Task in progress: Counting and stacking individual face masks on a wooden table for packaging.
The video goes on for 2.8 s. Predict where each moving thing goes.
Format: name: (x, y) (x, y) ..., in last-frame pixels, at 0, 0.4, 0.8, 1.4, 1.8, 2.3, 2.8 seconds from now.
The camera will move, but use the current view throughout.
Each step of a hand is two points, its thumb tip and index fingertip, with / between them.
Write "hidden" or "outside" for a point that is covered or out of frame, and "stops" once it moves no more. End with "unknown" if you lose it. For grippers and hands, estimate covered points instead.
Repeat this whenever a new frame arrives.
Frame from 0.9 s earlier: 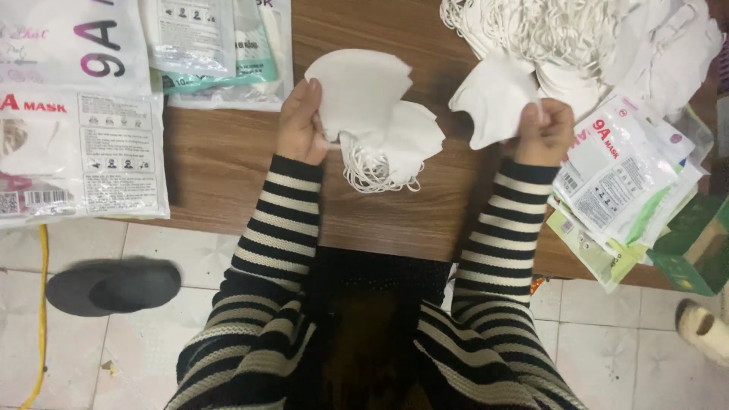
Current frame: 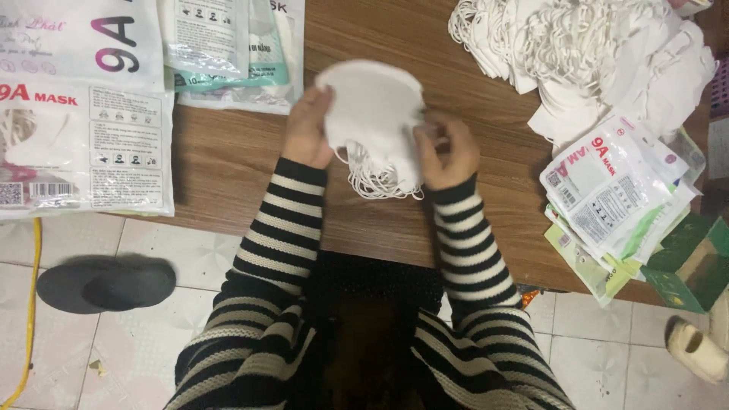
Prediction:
small stack of white masks: (362, 100) (343, 93) (370, 108) (380, 136) (379, 135) (374, 143) (379, 144)
pile of white masks with ear loops: (382, 166) (417, 138) (485, 104) (465, 99) stops
single white face mask: hidden hidden hidden (483, 93) (465, 116) (382, 145) hidden
left hand: (334, 86)/(342, 75) (318, 82)/(329, 63) (339, 90)/(345, 81) (361, 107)/(369, 104) (359, 108)/(368, 103) (362, 108)/(376, 111) (364, 114)/(375, 110)
right hand: (411, 128)/(424, 119) (399, 167)/(397, 151) (465, 125)/(467, 118) (480, 101)/(504, 77) (491, 98)/(498, 100) (395, 121)/(405, 117) (425, 110)/(426, 103)

